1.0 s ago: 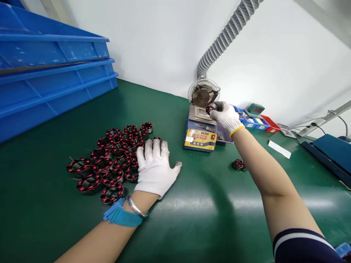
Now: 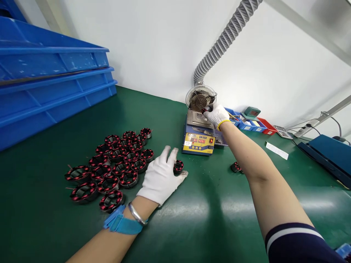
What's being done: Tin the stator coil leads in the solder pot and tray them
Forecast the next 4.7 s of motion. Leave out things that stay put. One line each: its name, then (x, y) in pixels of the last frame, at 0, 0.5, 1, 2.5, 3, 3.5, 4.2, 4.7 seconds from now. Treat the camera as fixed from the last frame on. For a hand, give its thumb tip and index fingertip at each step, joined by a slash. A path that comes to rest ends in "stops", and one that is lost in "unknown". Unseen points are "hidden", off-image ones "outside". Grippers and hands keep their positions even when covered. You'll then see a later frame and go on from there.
black and red stator coil: (207, 110) (211, 111) (263, 161) (249, 173) stops
black and red stator coil: (178, 167) (181, 172) (186, 180) (191, 175) (200, 156) (207, 138) (205, 105) (202, 110)
left hand: (184, 170)/(175, 149) (185, 176)/(181, 162) (193, 187)/(186, 177) (189, 177)/(186, 183) unknown
right hand: (205, 111)/(207, 110) (209, 112)/(211, 112) (256, 159)/(251, 157) (192, 180)/(193, 164) unknown

